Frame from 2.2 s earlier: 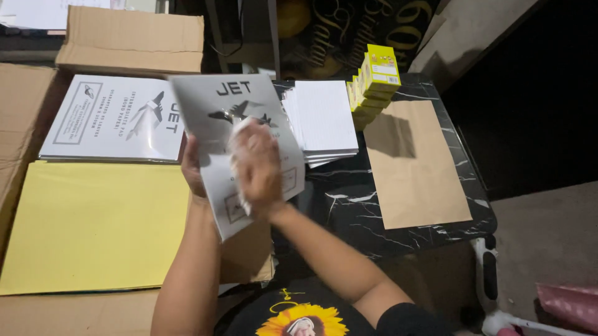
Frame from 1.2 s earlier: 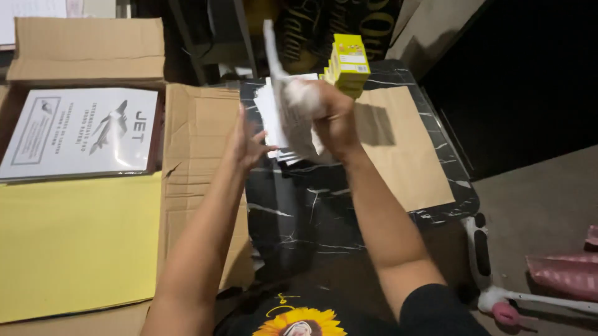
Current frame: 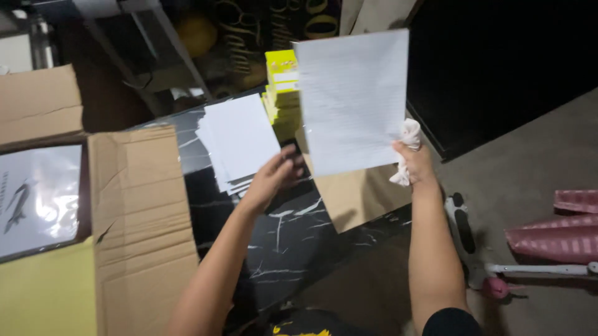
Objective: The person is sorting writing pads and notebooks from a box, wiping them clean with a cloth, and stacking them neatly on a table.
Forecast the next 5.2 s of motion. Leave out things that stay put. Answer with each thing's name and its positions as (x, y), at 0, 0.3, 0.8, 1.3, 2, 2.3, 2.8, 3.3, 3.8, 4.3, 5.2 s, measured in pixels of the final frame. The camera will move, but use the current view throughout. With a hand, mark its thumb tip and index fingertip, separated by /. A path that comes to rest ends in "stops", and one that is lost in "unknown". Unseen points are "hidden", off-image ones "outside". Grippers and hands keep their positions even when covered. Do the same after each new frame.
white wiping cloth: (407, 147) (394, 144) (362, 124) (102, 195) (65, 197) (76, 120) (176, 144) (108, 189) (108, 191) (113, 227) (108, 205)
plastic-wrapped JET writing pad: (353, 103) (350, 124) (332, 134) (319, 137) stops
plastic-wrapped JET writing pad: (33, 201) (33, 201) (33, 201) (33, 201) (13, 190) (50, 186) (159, 200) (161, 233) (161, 234) (174, 220) (150, 192)
left hand: (289, 161)/(290, 147) (277, 182)/(281, 173) (244, 190)/(247, 184) (85, 198)/(72, 190) (36, 227)/(34, 225) outside (49, 233)/(68, 208) (68, 237)/(105, 217) (55, 243)/(98, 216) (58, 244)/(99, 216) (17, 227)/(71, 189)
right hand: (395, 143)/(396, 137) (387, 144)/(387, 141) (363, 134)/(365, 126) (87, 201)/(88, 190) (46, 184)/(48, 181) (54, 133)/(58, 121) (167, 141)/(180, 128) (112, 205)/(101, 185) (112, 211)/(109, 184) (76, 252)/(72, 216) (120, 228)/(134, 193)

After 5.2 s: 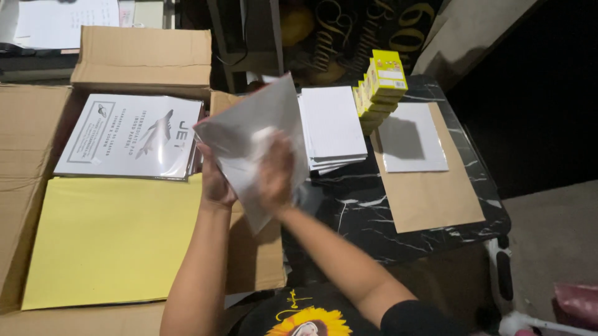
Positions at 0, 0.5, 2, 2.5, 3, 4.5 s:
white wiping cloth: (263, 143) (319, 132) (267, 128) (236, 135) (264, 165) (445, 138)
plastic-wrapped JET writing pad: (254, 149) (253, 144) (262, 152) (268, 156) (266, 137) (408, 141)
left hand: (198, 143)/(232, 124) (226, 150)/(233, 139) (253, 134)/(247, 123) (222, 144)/(217, 128) (293, 155)/(282, 130) (328, 193)/(328, 186)
right hand: (268, 164)/(284, 138) (315, 113)/(314, 114) (263, 148)/(261, 123) (248, 150)/(244, 147) (279, 173)/(275, 157) (435, 141)/(436, 137)

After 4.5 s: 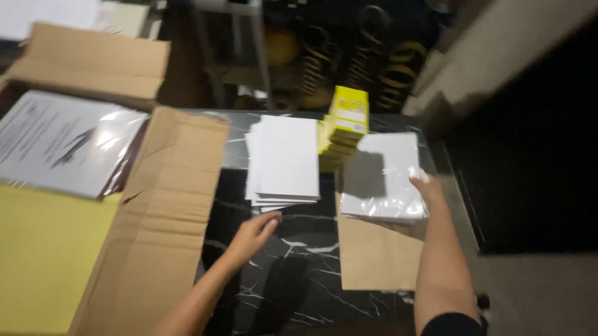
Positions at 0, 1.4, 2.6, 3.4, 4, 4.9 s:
white wiping cloth: (421, 177) (145, 125) (99, 141) (171, 136) (151, 174) (117, 238)
plastic-wrapped JET writing pad: (381, 175) (360, 178) stops
plastic-wrapped JET writing pad: (65, 142) (73, 123) (86, 161) (131, 188) (149, 155) (187, 171)
left hand: (276, 222)/(280, 214) (16, 160)/(15, 135) outside/(51, 134) (59, 170)/(123, 148) (24, 169)/(101, 131) (152, 179)/(172, 162)
right hand: (410, 178)/(413, 175) (145, 129)/(139, 124) (90, 175)/(101, 152) (156, 156)/(186, 127) (197, 189)/(206, 169) (103, 264)/(126, 237)

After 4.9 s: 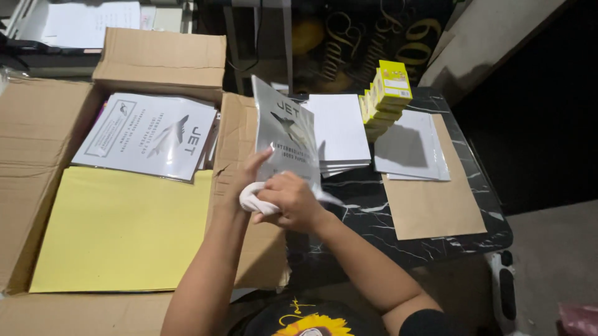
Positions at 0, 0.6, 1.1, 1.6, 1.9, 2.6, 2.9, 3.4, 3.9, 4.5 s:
white wiping cloth: (256, 199) (308, 119) (290, 164) (300, 134) (274, 141) (234, 134) (266, 110) (294, 167) (372, 194) (427, 155)
plastic-wrapped JET writing pad: (288, 145) (289, 167) (296, 164) (295, 168) (294, 161) (287, 164) (276, 171) (269, 125) (322, 169) (457, 131)
left hand: (268, 151)/(266, 141) (262, 160)/(277, 150) (263, 157)/(280, 155) (258, 158)/(278, 152) (253, 158)/(274, 149) (238, 157)/(259, 150) (240, 154)/(265, 149) (225, 142)/(254, 126) (267, 140)/(290, 136) (416, 153)/(424, 160)
right hand: (253, 219)/(259, 199) (301, 127)/(308, 106) (280, 153)/(285, 163) (297, 124)/(302, 110) (269, 152)/(271, 129) (248, 148)/(250, 117) (269, 124)/(270, 105) (298, 170)/(306, 149) (352, 194)/(347, 176) (428, 164)/(436, 143)

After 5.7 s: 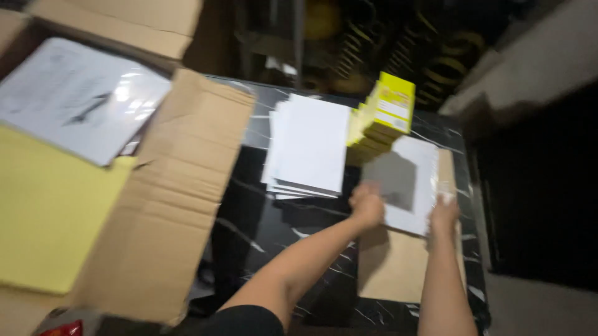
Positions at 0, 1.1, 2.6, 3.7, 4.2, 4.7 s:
white wiping cloth: (446, 197) hidden (187, 97) (243, 84) (318, 109) (201, 152)
plastic-wrapped JET writing pad: (82, 98) (162, 81) (173, 178) (226, 154) (230, 142) (228, 122)
left hand: (381, 202)/(376, 183) (55, 133)/(66, 129) (81, 134)/(138, 116) (158, 135)/(211, 128) (106, 120)/(188, 111) (199, 146)/(212, 138)
right hand: (443, 194)/(453, 194) (149, 93)/(156, 85) (169, 122)/(181, 99) (228, 117)/(248, 93) (307, 94)/(309, 105) (216, 174)/(218, 151)

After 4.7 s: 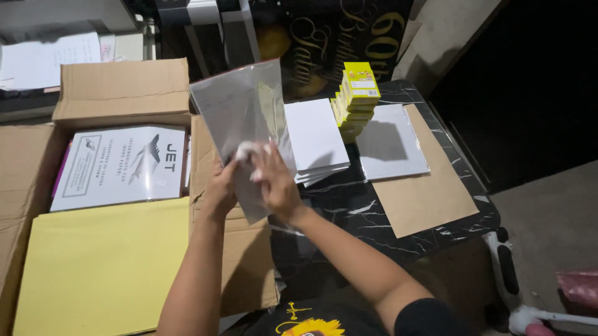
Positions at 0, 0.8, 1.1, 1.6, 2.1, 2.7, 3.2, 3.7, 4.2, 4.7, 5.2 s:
white wiping cloth: (249, 156) (304, 145) (324, 141) (285, 135) (293, 121) (256, 136) (270, 175) (336, 150) (284, 195) (304, 123) (371, 175)
plastic-wrapped JET writing pad: (245, 135) (260, 120) (252, 126) (275, 142) (275, 167) (263, 154) (242, 123) (273, 124) (275, 144) (288, 151) (316, 150)
left hand: (237, 158)/(242, 150) (240, 165)/(257, 152) (220, 145)/(212, 130) (240, 157)/(270, 149) (239, 171)/(260, 162) (218, 159)/(242, 144) (191, 146)/(222, 115) (229, 135)/(230, 129) (261, 163)/(274, 167) (274, 156)/(289, 158) (277, 157)/(281, 162)
right hand: (265, 169)/(263, 149) (295, 151)/(304, 133) (309, 136)/(302, 129) (277, 155)/(287, 125) (292, 121)/(291, 105) (253, 151)/(260, 120) (263, 176)/(265, 155) (322, 140)/(318, 134) (286, 187)/(275, 160) (301, 116)/(307, 96) (368, 154)/(366, 148)

